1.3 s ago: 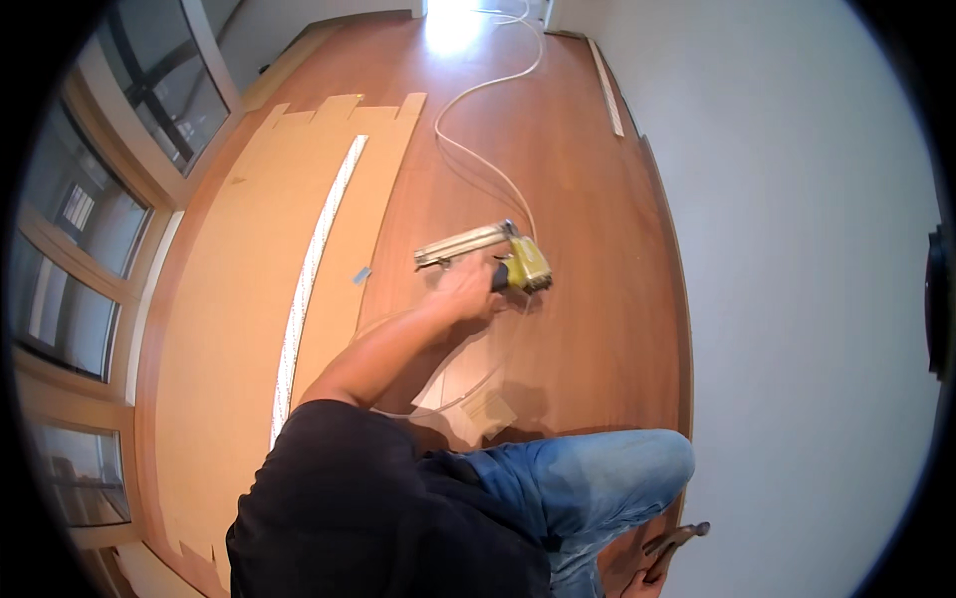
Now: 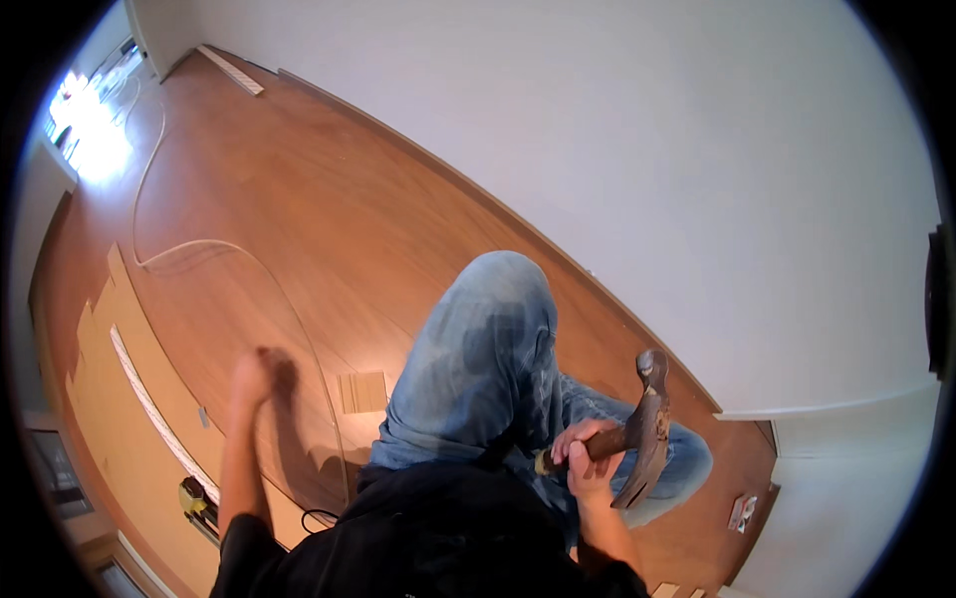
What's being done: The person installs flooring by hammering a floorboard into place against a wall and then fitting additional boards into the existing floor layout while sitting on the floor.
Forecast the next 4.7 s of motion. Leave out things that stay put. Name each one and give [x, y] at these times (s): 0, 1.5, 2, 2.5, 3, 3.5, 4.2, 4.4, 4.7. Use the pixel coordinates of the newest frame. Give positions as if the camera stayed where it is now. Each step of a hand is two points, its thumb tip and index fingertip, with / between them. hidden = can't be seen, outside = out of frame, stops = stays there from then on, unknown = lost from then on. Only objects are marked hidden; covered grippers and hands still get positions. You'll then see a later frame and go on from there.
claw hammer with wooden handle: [624, 437] [527, 394] [531, 379] [538, 364] [379, 213] [306, 162] [314, 148] [314, 153] [308, 155]
left hand: [267, 362]/[262, 361] [430, 177]/[430, 166] [456, 207]/[468, 191] [267, 277]/[271, 285] [222, 371]/[226, 379] [232, 368]/[232, 373] [241, 373]/[240, 378] [242, 373]/[241, 378] [249, 383]/[248, 388]
right hand: [573, 445]/[585, 437] [504, 423]/[511, 411] [507, 402]/[511, 394] [511, 388]/[515, 382] [406, 235]/[417, 209] [319, 178]/[336, 166] [324, 161]/[337, 146] [303, 144]/[309, 127] [256, 126]/[261, 110]

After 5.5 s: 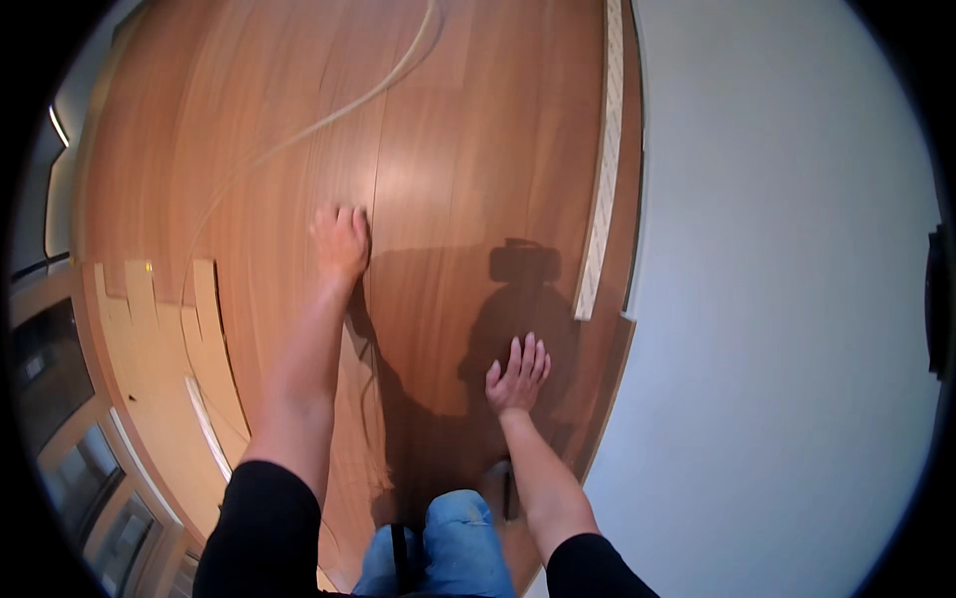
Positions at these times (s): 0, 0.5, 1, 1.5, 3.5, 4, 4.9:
left hand: [358, 212]/[352, 215] [364, 235]/[357, 240] [365, 241]/[359, 244] [362, 38]/[362, 50] outside [500, 93]/[494, 97] [526, 150]/[523, 158]
right hand: [499, 364]/[518, 340] [539, 154]/[560, 130] [536, 139]/[551, 117] [526, 144]/[543, 121] [498, 111]/[513, 104] [471, 291]/[483, 314] [487, 296]/[482, 314]

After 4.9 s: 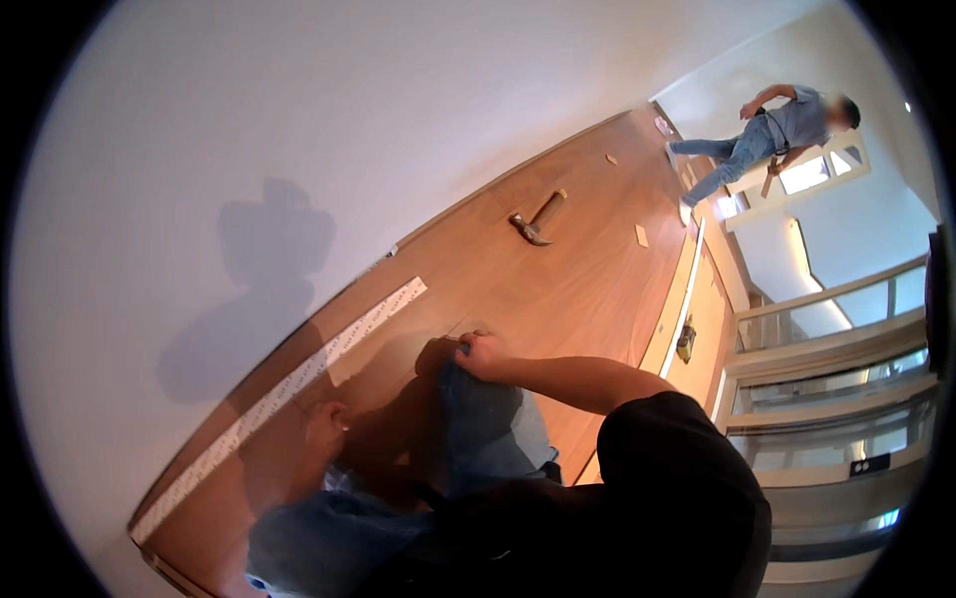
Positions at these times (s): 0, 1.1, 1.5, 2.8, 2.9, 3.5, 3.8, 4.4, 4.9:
long wooden baseboard strip: [272, 401] [273, 397] [232, 400] [276, 357] [275, 355] [272, 362] [273, 367] [266, 374] [260, 371]
left hand: [338, 415]/[342, 410] [288, 409]/[271, 381] [273, 381]/[272, 371] [242, 396]/[233, 388] [242, 398]/[232, 391] [233, 405]/[225, 397] [240, 410]/[234, 401] [245, 409]/[241, 390] [237, 408]/[230, 398]
right hand: [457, 351]/[463, 340] [479, 350]/[478, 340] [486, 330]/[483, 324] [393, 270]/[394, 276] [391, 267]/[389, 273] [384, 267]/[389, 265] [389, 264]/[391, 263] [375, 273]/[381, 273] [373, 270]/[373, 278]

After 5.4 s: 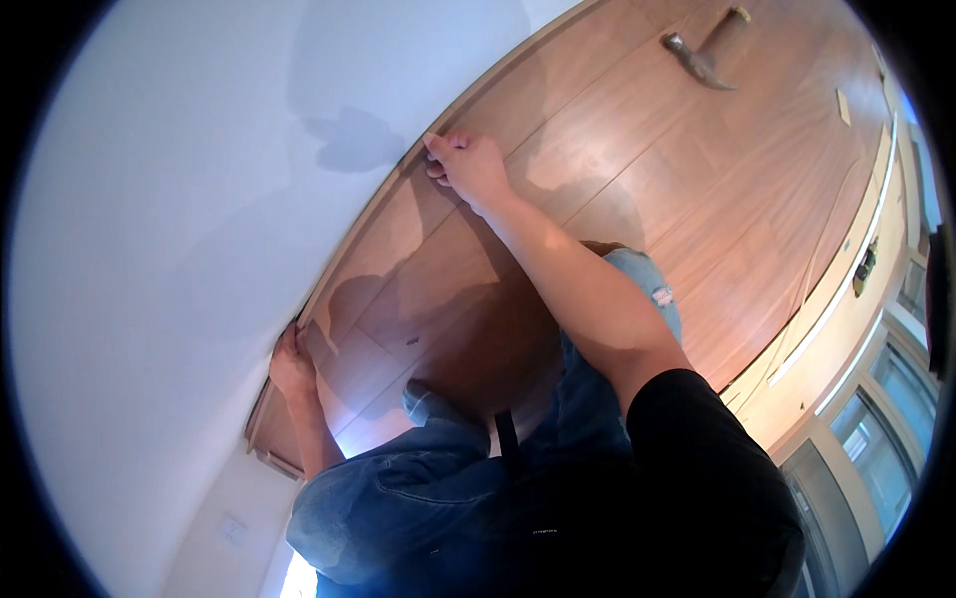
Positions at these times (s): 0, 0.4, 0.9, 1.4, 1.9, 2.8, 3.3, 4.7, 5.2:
long wooden baseboard strip: [341, 259] [344, 257] [343, 254] [342, 261] [329, 258] [285, 321] [296, 317] [316, 282] [306, 300]
left hand: [299, 332]/[293, 322] [300, 331]/[295, 321] [277, 365]/[274, 363] [269, 383]/[271, 375] [313, 362]/[304, 349] [325, 469]/[325, 467] [252, 422]/[259, 425] [268, 411]/[272, 402] [265, 435]/[271, 433]
right hand: [428, 137]/[432, 160] [431, 134]/[436, 159] [432, 132]/[437, 148] [433, 133]/[438, 147] [474, 91]/[472, 91] [463, 149]/[477, 128] [468, 184]/[480, 153] [477, 374]/[465, 354] [313, 403]/[292, 394]

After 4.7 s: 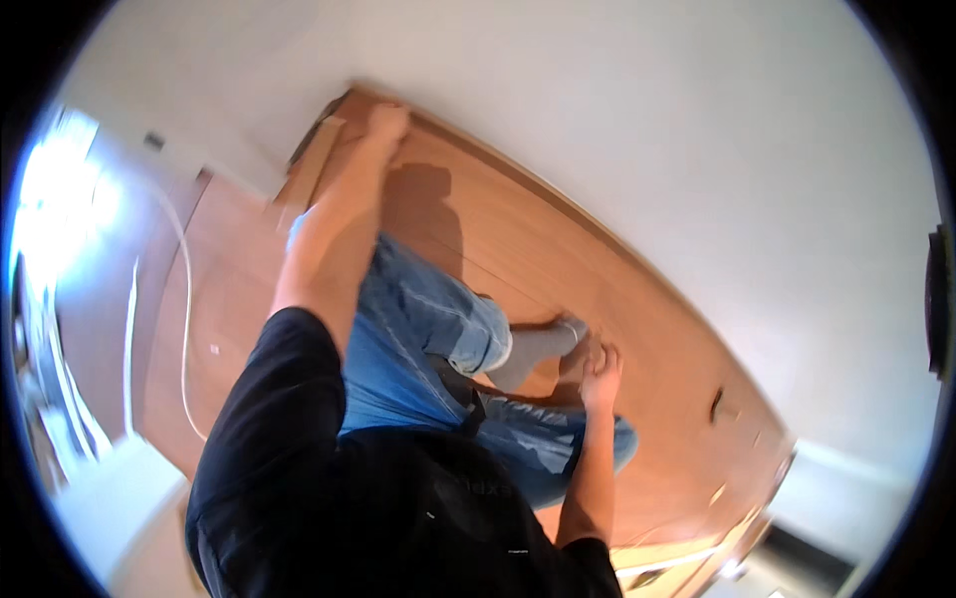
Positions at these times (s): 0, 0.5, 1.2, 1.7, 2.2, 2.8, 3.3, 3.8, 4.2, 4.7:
long wooden baseboard strip: [538, 187] [514, 171] [503, 171] [504, 167] [512, 168] [516, 166] [520, 163] [522, 163] [523, 165] [529, 167]
left hand: [401, 103]/[398, 109] [370, 92]/[353, 97] [379, 90]/[355, 92] [387, 90]/[361, 89] [393, 90]/[366, 91] [408, 94]/[370, 89] [410, 97]/[374, 89] [413, 97]/[380, 91] stops
right hand: [592, 356]/[607, 342] [514, 196]/[524, 173] [493, 166]/[502, 160] [492, 168]/[504, 163] [496, 169]/[507, 164] [498, 170]/[512, 163] [503, 169]/[516, 163] [505, 170]/[519, 164] [505, 170]/[520, 163] [515, 180]/[521, 165]

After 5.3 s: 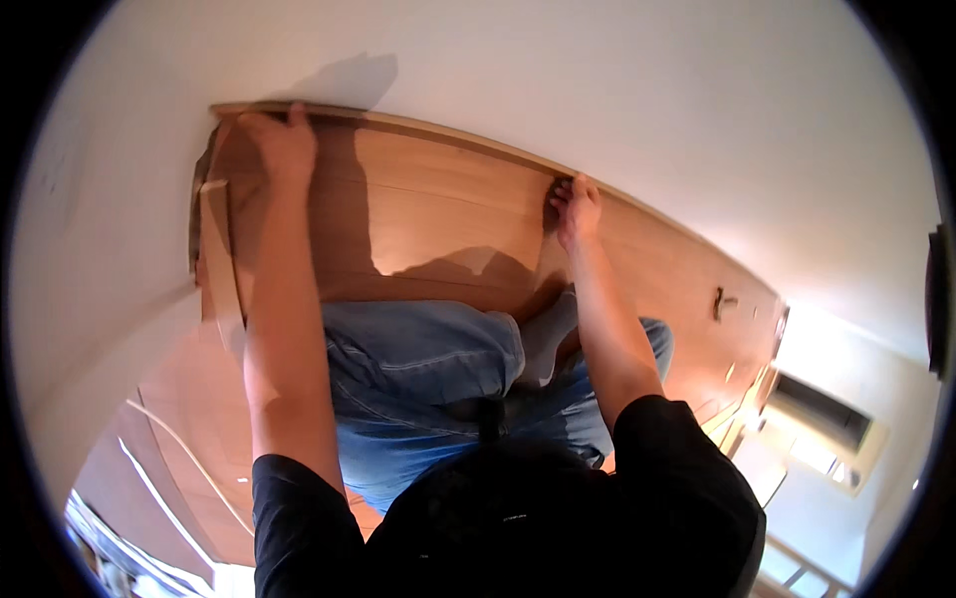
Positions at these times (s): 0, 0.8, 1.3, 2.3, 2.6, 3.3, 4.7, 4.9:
long wooden baseboard strip: [471, 144] [472, 111] stops
short wooden baseboard piece: [220, 262] [236, 228] [225, 183] [220, 166] [220, 176] stops
left hand: [298, 100]/[249, 114] [252, 286]/[219, 276] [234, 237]/[211, 237] [215, 247]/[207, 215] [225, 314]/[193, 318] [225, 255]/[181, 277] [226, 263]/[195, 277] [232, 260]/[197, 275]
right hand: [582, 176]/[573, 179] [574, 161]/[569, 167] [575, 161]/[573, 170] [573, 164]/[573, 174] [578, 163]/[576, 173] [377, 167]/[380, 153] [276, 148]/[289, 118] [232, 135]/[248, 111]

